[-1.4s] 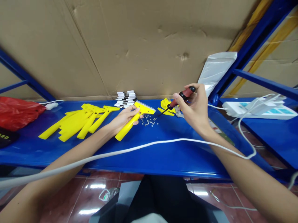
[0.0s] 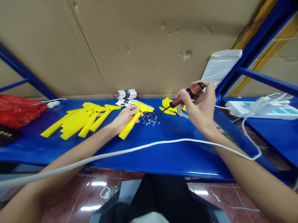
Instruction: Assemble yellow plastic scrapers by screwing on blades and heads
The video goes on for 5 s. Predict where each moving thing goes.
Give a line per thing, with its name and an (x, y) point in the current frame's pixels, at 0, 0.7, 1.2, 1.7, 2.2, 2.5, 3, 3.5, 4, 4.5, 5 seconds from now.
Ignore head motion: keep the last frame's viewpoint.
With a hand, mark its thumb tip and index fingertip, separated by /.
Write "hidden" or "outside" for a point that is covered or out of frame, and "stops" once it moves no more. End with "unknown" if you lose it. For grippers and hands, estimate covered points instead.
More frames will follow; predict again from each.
yellow plastic scraper: (135, 118) (136, 118) (140, 120) (141, 123) (140, 124) (140, 125) (135, 115) (136, 117) stops
red and black screwdriver: (184, 97) (179, 100) (180, 101) (183, 99) (182, 100) (184, 100) (194, 96) (191, 98) (189, 97) (176, 102) (174, 102)
left hand: (141, 107)/(137, 109) (141, 108)/(138, 109) (143, 109)/(141, 108) (145, 112)/(146, 110) (146, 113)/(146, 111) (146, 114)/(147, 112) (137, 104)/(136, 104) (139, 106)/(138, 106) stops
right hand: (180, 90)/(193, 87) (172, 98)/(184, 93) (175, 99)/(185, 92) (177, 97)/(190, 91) (176, 99)/(188, 92) (179, 97)/(191, 90) (190, 89)/(204, 85) (187, 92)/(202, 86) (184, 92)/(199, 89) (168, 102)/(181, 96) (167, 102)/(181, 97)

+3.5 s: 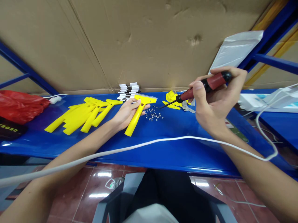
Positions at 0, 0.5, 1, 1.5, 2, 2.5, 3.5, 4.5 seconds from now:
red and black screwdriver: (200, 89) (198, 89) (181, 94) (180, 95) (195, 86) (187, 92) (183, 95) (183, 98)
right hand: (196, 81)/(214, 75) (192, 83)/(210, 78) (172, 95)/(188, 88) (172, 95)/(187, 89) (188, 86)/(210, 81) (178, 95)/(197, 86) (173, 99)/(190, 89) (171, 104)/(190, 90)

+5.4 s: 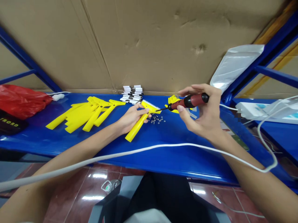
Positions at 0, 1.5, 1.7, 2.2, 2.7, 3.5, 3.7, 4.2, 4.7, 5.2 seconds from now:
right hand: (174, 111)/(191, 88) (174, 114)/(197, 84) (172, 115)/(197, 86) (172, 116)/(200, 80) (173, 112)/(201, 76) unknown

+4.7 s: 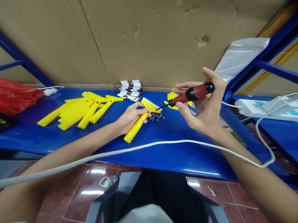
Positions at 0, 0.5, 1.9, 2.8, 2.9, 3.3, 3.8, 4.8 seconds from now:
left hand: (151, 109)/(148, 107) (151, 109)/(147, 107) (151, 109)/(147, 107) (151, 109)/(147, 107) (151, 109)/(147, 107) (151, 109)/(148, 107) (151, 109)/(147, 107) (149, 105)/(143, 104)
right hand: (171, 115)/(202, 73) (171, 112)/(204, 70) (172, 110)/(203, 76) (171, 113)/(199, 77) (172, 114)/(199, 76) (172, 112)/(196, 76) (174, 108)/(194, 83) (173, 106)/(193, 89)

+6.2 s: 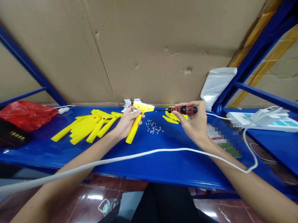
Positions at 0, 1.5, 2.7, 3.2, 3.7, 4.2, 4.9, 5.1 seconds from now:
yellow plastic scraper: (138, 120) (141, 130) (140, 131) (141, 131) (143, 133) (147, 135) (147, 137) (148, 138)
red and black screwdriver: (180, 110) (180, 115) (176, 118) (178, 119) (181, 117) (174, 101) (174, 109) (176, 109)
left hand: (144, 111)/(139, 109) (151, 120)/(147, 119) (150, 121)/(146, 120) (152, 122)/(147, 121) (154, 124)/(148, 122) (157, 124)/(151, 124) (158, 127)/(153, 127) (158, 128)/(154, 128)
right hand: (172, 111)/(186, 107) (169, 120)/(187, 111) (167, 124)/(181, 115) (167, 123)/(180, 114) (170, 121)/(183, 110) (162, 107)/(174, 88) (164, 117)/(179, 95) (162, 119)/(178, 95)

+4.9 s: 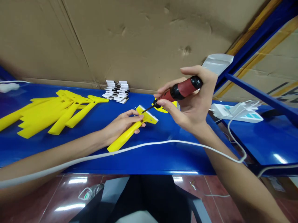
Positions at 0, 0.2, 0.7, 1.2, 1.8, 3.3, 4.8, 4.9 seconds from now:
right hand: (157, 105)/(183, 74) (155, 107)/(181, 74) (159, 106)/(185, 67) (157, 105)/(181, 76) (162, 110)/(190, 61) (165, 100)/(187, 61) (160, 104)/(174, 69) (159, 104)/(173, 70)

